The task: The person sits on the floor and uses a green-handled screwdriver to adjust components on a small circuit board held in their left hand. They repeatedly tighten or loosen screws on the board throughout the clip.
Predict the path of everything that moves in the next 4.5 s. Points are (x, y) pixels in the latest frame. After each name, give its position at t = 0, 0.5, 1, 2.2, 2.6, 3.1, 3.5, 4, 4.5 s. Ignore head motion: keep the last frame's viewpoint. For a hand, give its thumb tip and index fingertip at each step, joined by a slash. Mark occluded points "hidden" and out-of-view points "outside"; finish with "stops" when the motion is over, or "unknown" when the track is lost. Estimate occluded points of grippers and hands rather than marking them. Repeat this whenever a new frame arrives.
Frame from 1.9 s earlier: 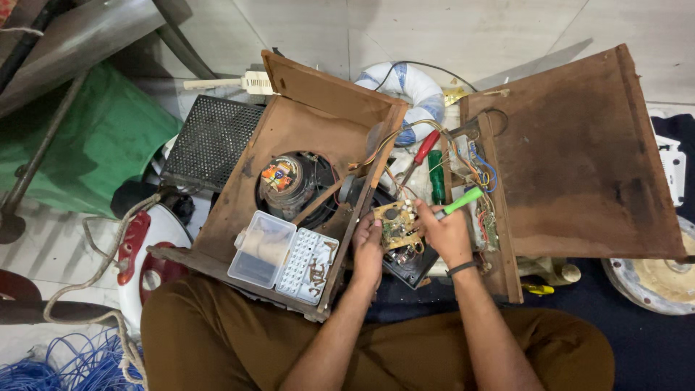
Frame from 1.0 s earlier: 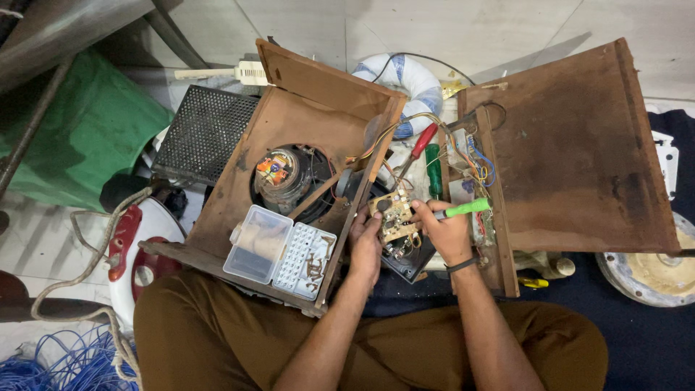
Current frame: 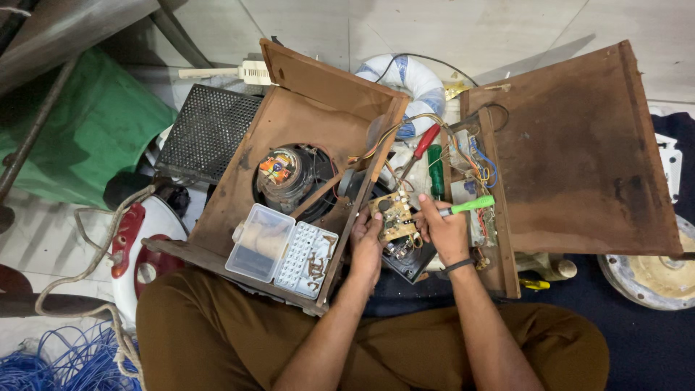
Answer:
lime green-handled screwdriver: (454, 210) (456, 207) (450, 213) (458, 210) (463, 211) (470, 214) (471, 214) (468, 214) (463, 216)
right hand: (423, 198)/(418, 217) (426, 197)/(420, 216) (420, 200)/(416, 218) (428, 197)/(421, 213) (434, 197)/(426, 212) (442, 197)/(431, 210) (439, 196)/(432, 209) (437, 196)/(430, 210) (431, 198)/(426, 212)

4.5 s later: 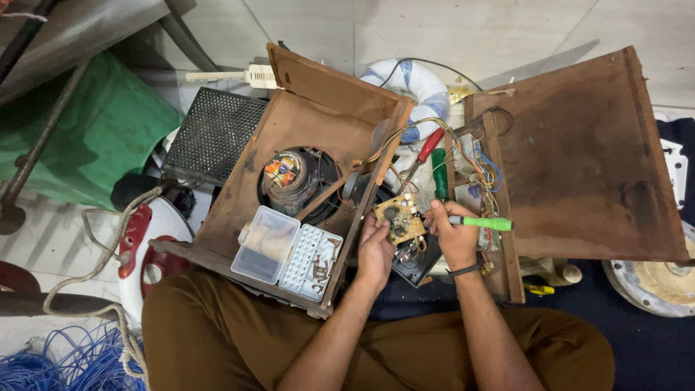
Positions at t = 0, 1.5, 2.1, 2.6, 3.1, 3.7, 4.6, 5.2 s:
lime green-handled screwdriver: (466, 220) (449, 232) (456, 226) (461, 219) (463, 220) (463, 222) (442, 241) (446, 238)
right hand: (434, 203)/(429, 216) (419, 211)/(423, 220) (422, 209)/(425, 223) (426, 204)/(425, 219) (432, 204)/(427, 216) (432, 203)/(426, 214) (410, 215)/(419, 214) (412, 220)/(415, 212)

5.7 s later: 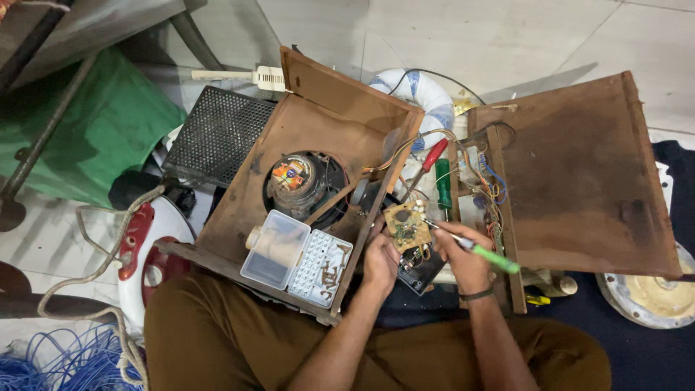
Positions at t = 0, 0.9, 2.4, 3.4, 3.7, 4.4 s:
lime green-handled screwdriver: (477, 249) (470, 233) (417, 242) (415, 240) (421, 234) (414, 240)
left hand: (389, 237)/(395, 210) (403, 245)/(406, 211) (403, 251)/(387, 204) (408, 239)/(393, 204) (411, 236)/(404, 207) (404, 237)/(401, 209)
right hand: (438, 234)/(437, 225) (433, 232)/(434, 234) (426, 245)/(414, 225) (414, 244)/(411, 231) stops

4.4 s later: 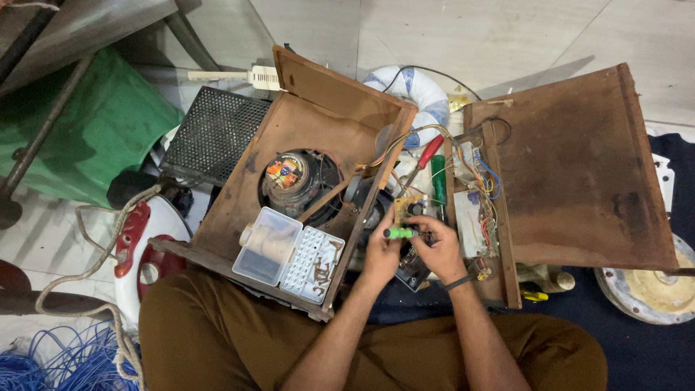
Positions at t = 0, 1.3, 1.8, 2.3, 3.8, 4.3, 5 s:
lime green-handled screwdriver: (409, 234) (420, 222) (431, 207) (421, 208) (469, 197) (466, 230) (442, 252)
right hand: (413, 238)/(409, 221) (416, 230)/(418, 215) (424, 217)/(428, 206) (410, 227)/(419, 207) (453, 206)/(437, 208) (428, 223)/(435, 219) (415, 226)/(418, 220)

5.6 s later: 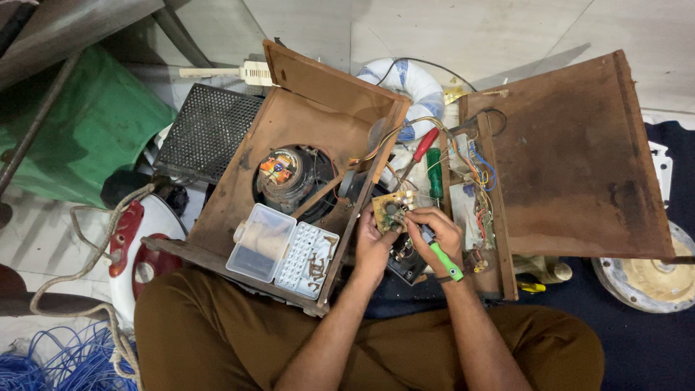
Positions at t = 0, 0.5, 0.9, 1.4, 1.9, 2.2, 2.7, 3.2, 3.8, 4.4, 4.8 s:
lime green-handled screwdriver: (434, 245) (435, 246) (445, 239) (435, 245) (422, 251) (427, 254) (459, 230) (462, 222) (463, 215) (460, 209) (460, 210)
right hand: (407, 221)/(410, 215) (409, 220)/(410, 214) (413, 219)/(414, 214) (407, 224)/(407, 215) (400, 225)/(406, 220) (409, 221)/(415, 219) (431, 209)/(430, 220) (436, 202)/(424, 214) (433, 197)/(426, 214) stops

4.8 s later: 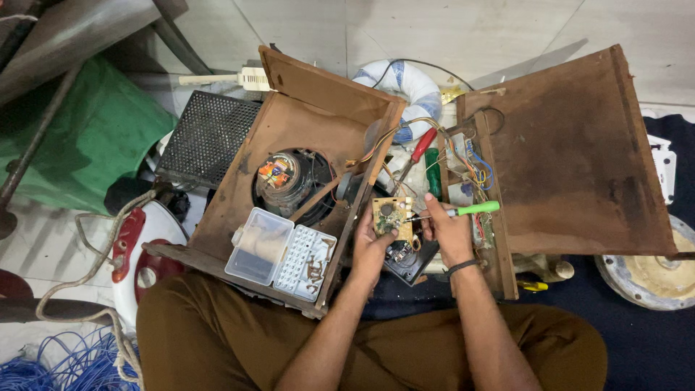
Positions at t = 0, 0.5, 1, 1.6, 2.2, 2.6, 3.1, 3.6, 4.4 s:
lime green-handled screwdriver: (459, 211) (468, 220) (458, 224) (462, 189) (461, 228) (463, 228) (470, 206) (451, 212) (440, 211)
right hand: (428, 198)/(424, 215) (439, 200)/(432, 216) (424, 214)/(426, 204) (435, 206)/(429, 209) (426, 210)/(423, 201) (427, 212)/(427, 200) (430, 209)/(424, 204) (413, 220)/(413, 216) (409, 224)/(410, 220)

